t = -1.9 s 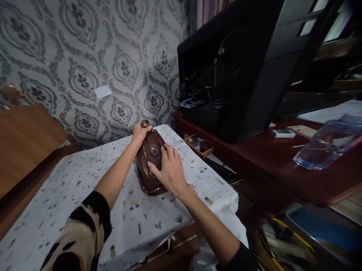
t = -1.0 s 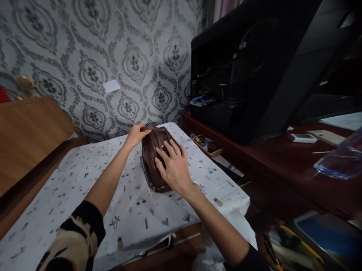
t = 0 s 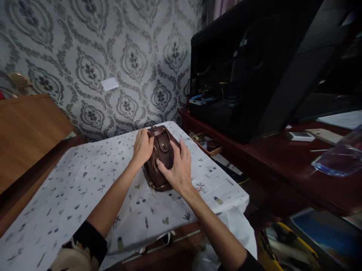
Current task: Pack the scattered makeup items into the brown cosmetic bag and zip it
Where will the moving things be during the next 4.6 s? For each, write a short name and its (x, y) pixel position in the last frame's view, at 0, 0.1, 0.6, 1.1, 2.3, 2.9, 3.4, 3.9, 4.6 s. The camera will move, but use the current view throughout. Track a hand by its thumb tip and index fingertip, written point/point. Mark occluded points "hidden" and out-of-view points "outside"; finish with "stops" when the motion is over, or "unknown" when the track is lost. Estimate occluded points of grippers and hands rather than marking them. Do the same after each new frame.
left hand: (150, 136)/(151, 136) (150, 136)/(152, 136) (161, 131)/(165, 126) (161, 124)/(163, 125) (154, 144)/(154, 134) (148, 124)/(149, 130) (155, 136)/(154, 133) (163, 143)/(162, 137) (167, 131)/(164, 136)
right hand: (158, 159)/(170, 141) (158, 161)/(169, 142) (169, 159)/(173, 144) (168, 158)/(172, 144) (159, 160)/(163, 145) (161, 161)/(156, 152) (170, 160)/(170, 147) (175, 156)/(176, 144) (184, 156)/(183, 151)

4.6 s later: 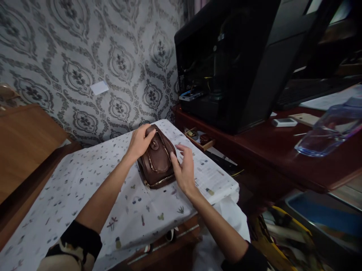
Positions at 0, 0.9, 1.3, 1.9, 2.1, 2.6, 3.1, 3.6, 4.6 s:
left hand: (155, 129)/(154, 135) (155, 127)/(156, 131) (149, 129)/(148, 130) (141, 134)/(139, 139) (143, 136)/(140, 142) (153, 138)/(156, 134) (157, 142)/(159, 136) (158, 141)/(161, 135) (159, 130)/(158, 137)
right hand: (172, 152)/(173, 147) (168, 156)/(170, 159) (164, 158)/(168, 162) (161, 159)/(164, 165) (163, 158)/(166, 164) (159, 162)/(169, 172) (163, 161)/(165, 152) (167, 160)/(176, 141) (155, 165)/(170, 145)

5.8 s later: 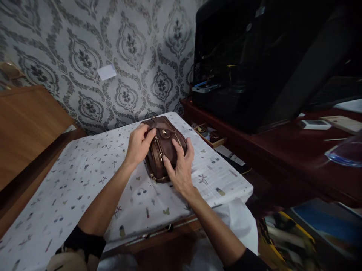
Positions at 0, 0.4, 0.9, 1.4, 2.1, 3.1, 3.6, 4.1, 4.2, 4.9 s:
left hand: (154, 129)/(150, 138) (158, 133)/(159, 131) (173, 127)/(172, 130) (177, 127)/(174, 132) (178, 122)/(173, 129) (181, 126)/(178, 133) (170, 128)/(171, 128) (159, 134)/(155, 140) (160, 137)/(156, 144) (166, 143)/(169, 141)
right hand: (165, 156)/(172, 139) (178, 156)/(181, 147) (175, 158)/(178, 150) (171, 160)/(176, 152) (175, 156)/(177, 147) (170, 158)/(174, 143) (168, 160)/(173, 143) (167, 160)/(176, 141) (167, 159)/(176, 141) (181, 157)/(180, 156)

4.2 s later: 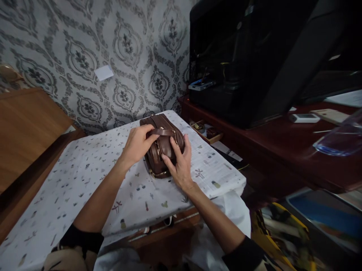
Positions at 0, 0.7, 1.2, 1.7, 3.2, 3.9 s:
left hand: (156, 134)/(153, 140) (163, 139)/(166, 137) (175, 130)/(173, 133) (175, 128)/(172, 133) (152, 144)/(156, 144) (152, 152)/(151, 141)
right hand: (164, 155)/(171, 137) (176, 152)/(176, 152) (174, 153)/(175, 147) (174, 153)/(173, 146) (162, 148)/(168, 134) (160, 150)/(166, 134)

